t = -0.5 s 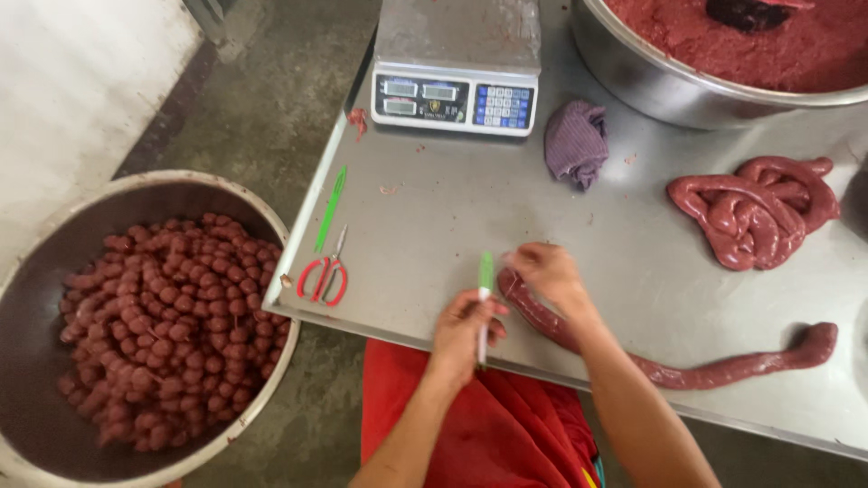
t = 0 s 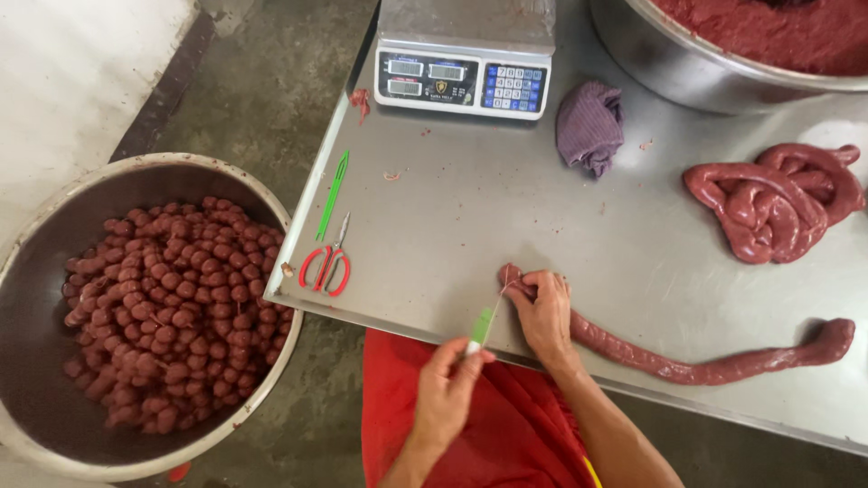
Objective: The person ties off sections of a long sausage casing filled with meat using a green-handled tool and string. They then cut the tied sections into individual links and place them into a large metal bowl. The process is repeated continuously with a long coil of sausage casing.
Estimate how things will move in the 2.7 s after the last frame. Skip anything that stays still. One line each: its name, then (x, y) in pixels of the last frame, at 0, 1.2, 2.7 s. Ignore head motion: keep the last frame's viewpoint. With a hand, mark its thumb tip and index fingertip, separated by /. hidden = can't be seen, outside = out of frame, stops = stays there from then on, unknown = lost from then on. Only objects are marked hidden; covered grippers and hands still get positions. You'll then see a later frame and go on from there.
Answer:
green netting needle with white string: (476, 339) (430, 318) (501, 313)
left hand: (476, 355)/(479, 343) (430, 317)/(419, 322) (485, 315)/(494, 293)
right hand: (510, 292)/(526, 283) (529, 316)/(543, 296) (544, 328)/(533, 309)

